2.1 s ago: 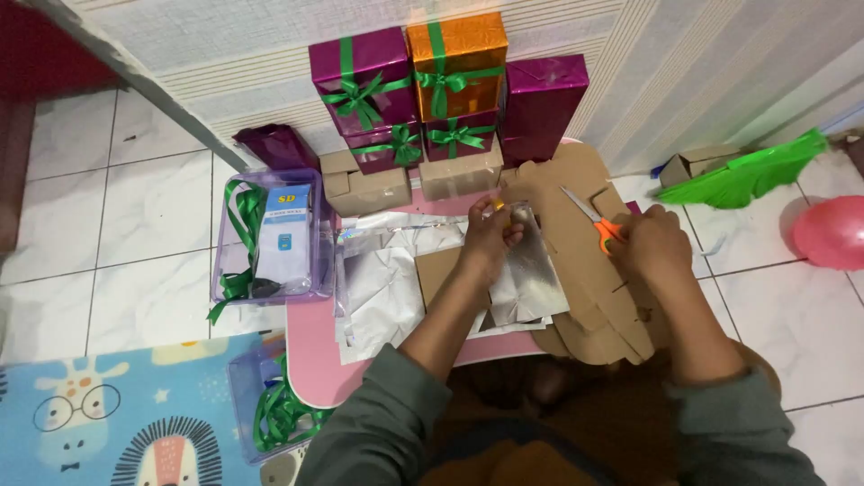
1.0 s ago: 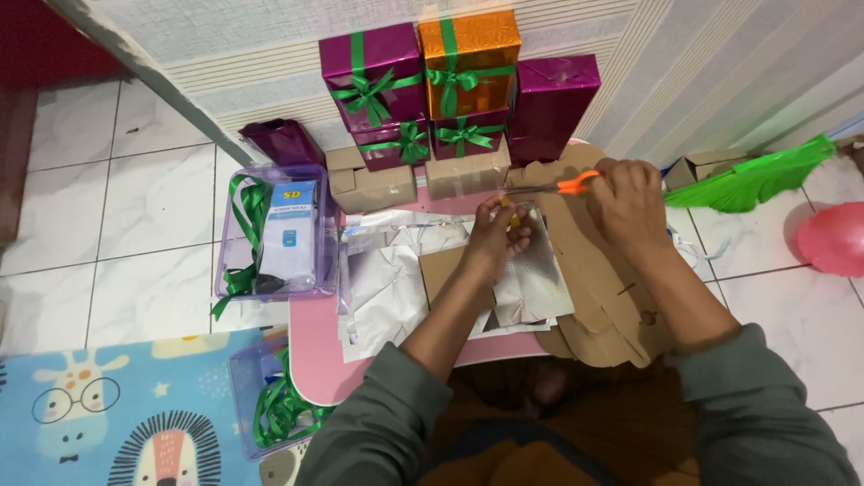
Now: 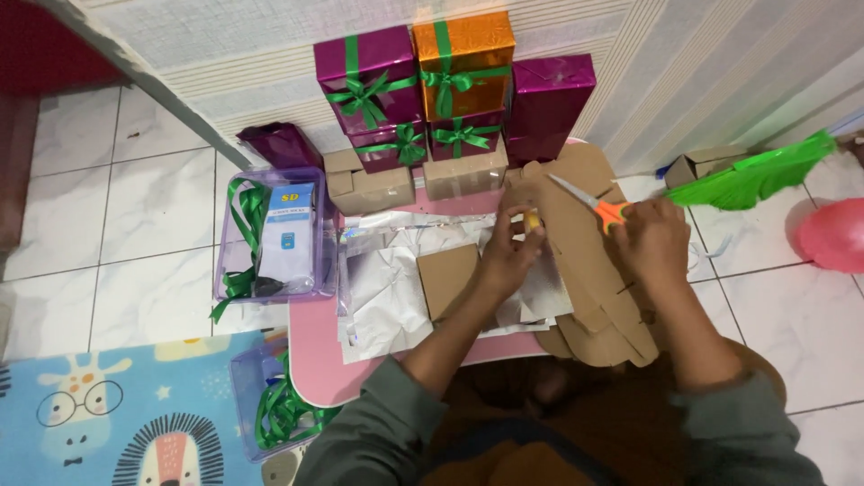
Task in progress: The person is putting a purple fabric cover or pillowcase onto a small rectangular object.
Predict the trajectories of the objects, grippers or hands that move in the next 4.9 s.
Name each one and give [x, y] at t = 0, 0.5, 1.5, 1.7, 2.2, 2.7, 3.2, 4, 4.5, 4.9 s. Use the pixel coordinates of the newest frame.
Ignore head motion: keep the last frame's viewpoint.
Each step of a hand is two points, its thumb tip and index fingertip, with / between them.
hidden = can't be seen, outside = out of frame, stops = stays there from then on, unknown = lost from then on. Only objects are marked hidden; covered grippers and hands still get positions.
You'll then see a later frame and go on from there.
orange-handled scissors: [599, 209] [597, 225] stops
roll of clear yellowish tape: [527, 223] [558, 247] [564, 240] [559, 210] [552, 200] [545, 191] [539, 184] stops
left hand: [542, 230]/[529, 209] [571, 259]/[559, 228] [573, 254]/[569, 219] [561, 224]/[557, 176] [555, 175]/[563, 166] [543, 188]/[558, 165] [402, 278]/[401, 253] [364, 325]/[353, 304] [367, 326]/[352, 300] [368, 316]/[367, 304]
right hand: [618, 227]/[627, 215] [601, 236]/[605, 222] [585, 218]/[590, 218] [586, 202]/[587, 202] [592, 211]/[590, 193] [622, 247]/[623, 239] [640, 264]/[631, 251] [557, 282]/[573, 274] [542, 288]/[551, 283] [526, 282]/[528, 280]

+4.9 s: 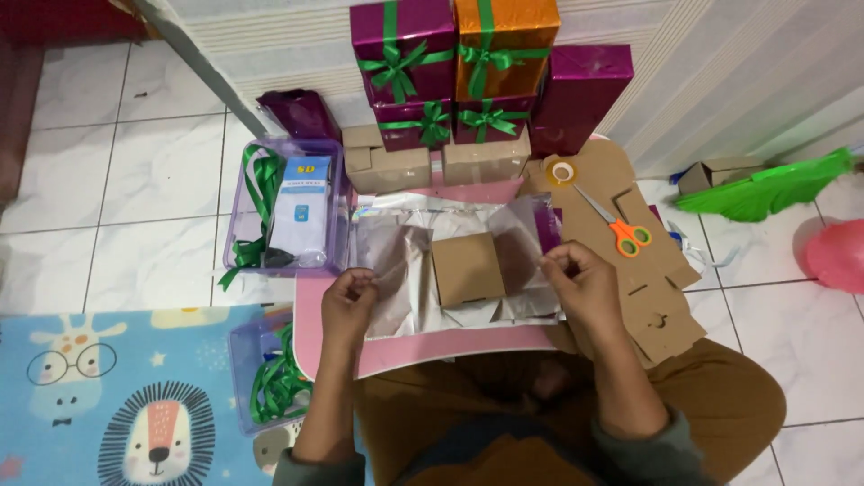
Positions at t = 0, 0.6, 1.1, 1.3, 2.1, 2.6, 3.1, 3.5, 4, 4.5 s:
purple and silver wrapping sheet: [420, 274] [415, 264] [416, 269] [415, 270] [457, 253] stops
small square cardboard box: [467, 269] [467, 269] [467, 269] [467, 269] [447, 262] [434, 258] hidden hidden hidden hidden
left hand: [376, 289]/[376, 278] [394, 272]/[397, 269] [387, 270]/[383, 246] [386, 264]/[392, 249] [428, 271]/[436, 254] [415, 251]/[402, 211] [444, 266]/[441, 239] [426, 292]/[451, 268] [445, 291]/[452, 260] [444, 296]/[455, 275]
right hand: [542, 267]/[544, 265] [526, 256]/[511, 243] [520, 278]/[516, 254] [506, 268]/[499, 241] [475, 278]/[468, 242] [469, 285]/[467, 243] [469, 286]/[466, 245] [473, 285]/[470, 243] [503, 271]/[503, 234] [481, 282]/[471, 258]

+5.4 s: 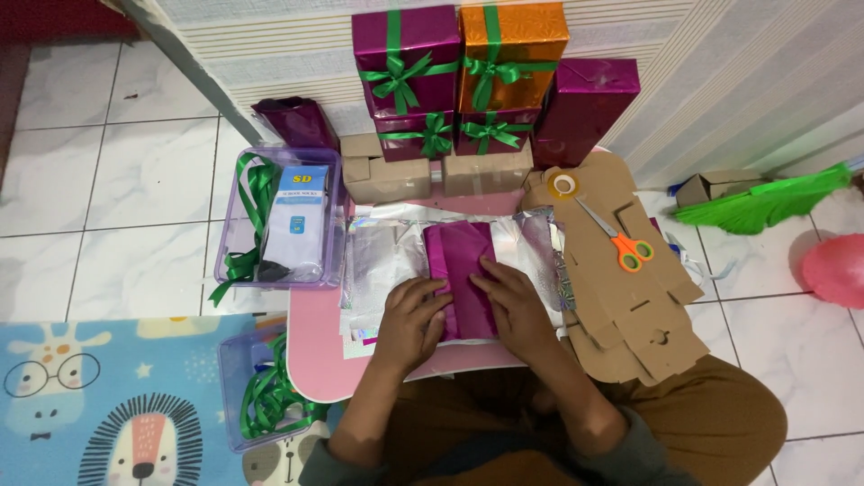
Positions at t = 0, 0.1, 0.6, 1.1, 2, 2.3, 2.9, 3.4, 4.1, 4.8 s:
right hand: [492, 293]/[470, 275] [495, 295]/[475, 275] [492, 293]/[483, 283] [487, 300]/[479, 288] [484, 299]/[476, 288] [484, 300]/[476, 289] [485, 288]/[478, 285] [534, 213]/[528, 206] [528, 175]/[524, 184] [537, 168]/[534, 171]

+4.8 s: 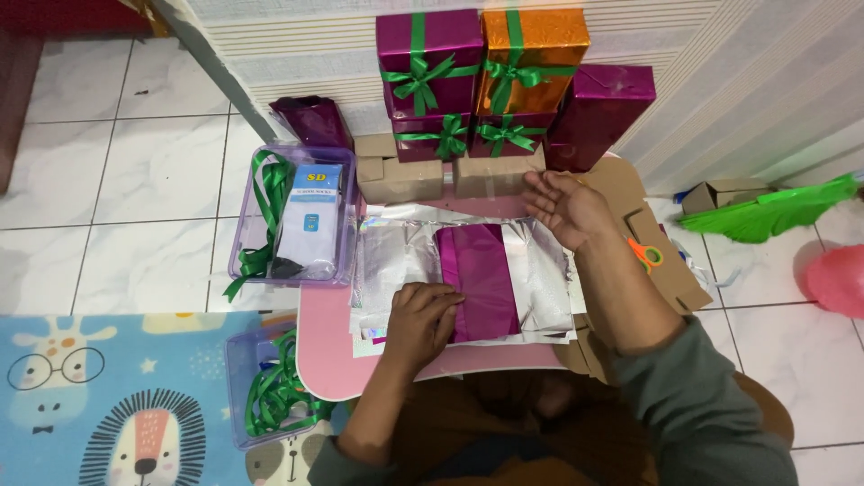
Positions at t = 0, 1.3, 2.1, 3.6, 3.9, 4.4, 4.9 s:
right hand: [551, 174]/[548, 176] [489, 281]/[465, 264] [491, 286]/[465, 276] [491, 286]/[467, 283] stops

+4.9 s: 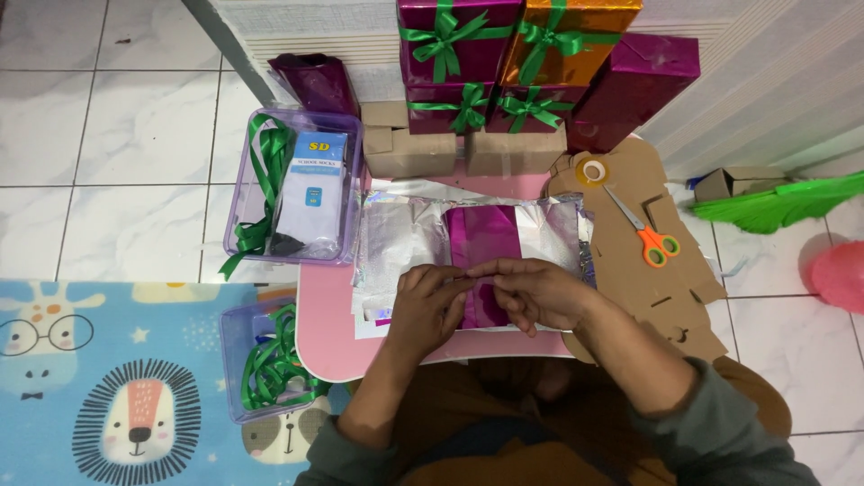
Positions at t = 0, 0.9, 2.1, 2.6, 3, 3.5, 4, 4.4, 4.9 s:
left hand: [464, 291]/[476, 283] [465, 290]/[475, 283] [463, 291]/[476, 283] [463, 290]/[474, 282] [464, 291]/[473, 282] [464, 290]/[477, 281] [467, 292]/[479, 283] [457, 276]/[467, 262] [458, 262]/[473, 253]

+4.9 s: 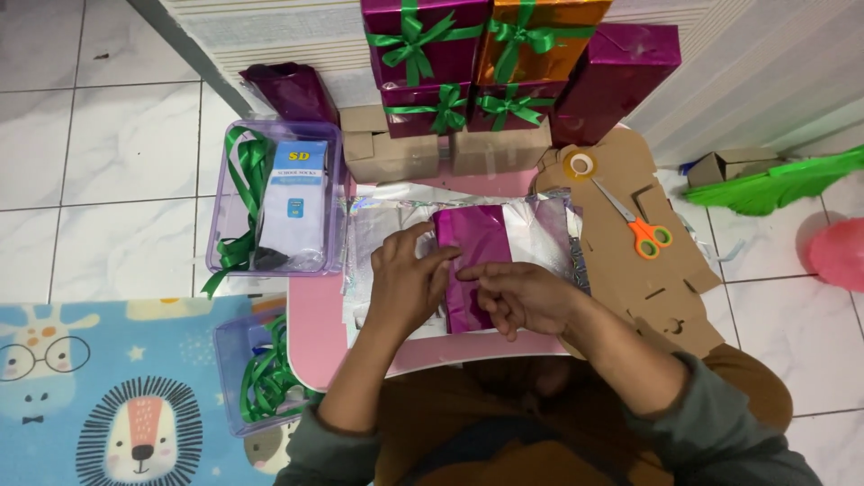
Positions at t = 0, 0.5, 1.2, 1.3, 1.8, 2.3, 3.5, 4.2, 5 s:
purple and silver wrapping sheet: [474, 262] [476, 264] [477, 267] [476, 268] [478, 270] [478, 267] [471, 282] [469, 291] [469, 291]
left hand: [444, 263]/[459, 252] [452, 256]/[459, 250] [460, 269]/[458, 253] [461, 271]/[459, 253] [464, 282]/[456, 246] [430, 237]/[437, 237] [438, 246]/[444, 249] [440, 248]/[443, 252] [435, 248]/[442, 222]
right hand: [488, 278]/[463, 277] [494, 285]/[470, 280] [497, 306]/[463, 300] [501, 315]/[468, 303] [537, 326]/[511, 313] [517, 249]/[513, 228] [500, 251]/[493, 249] [499, 250]/[493, 252] [496, 250]/[490, 231]

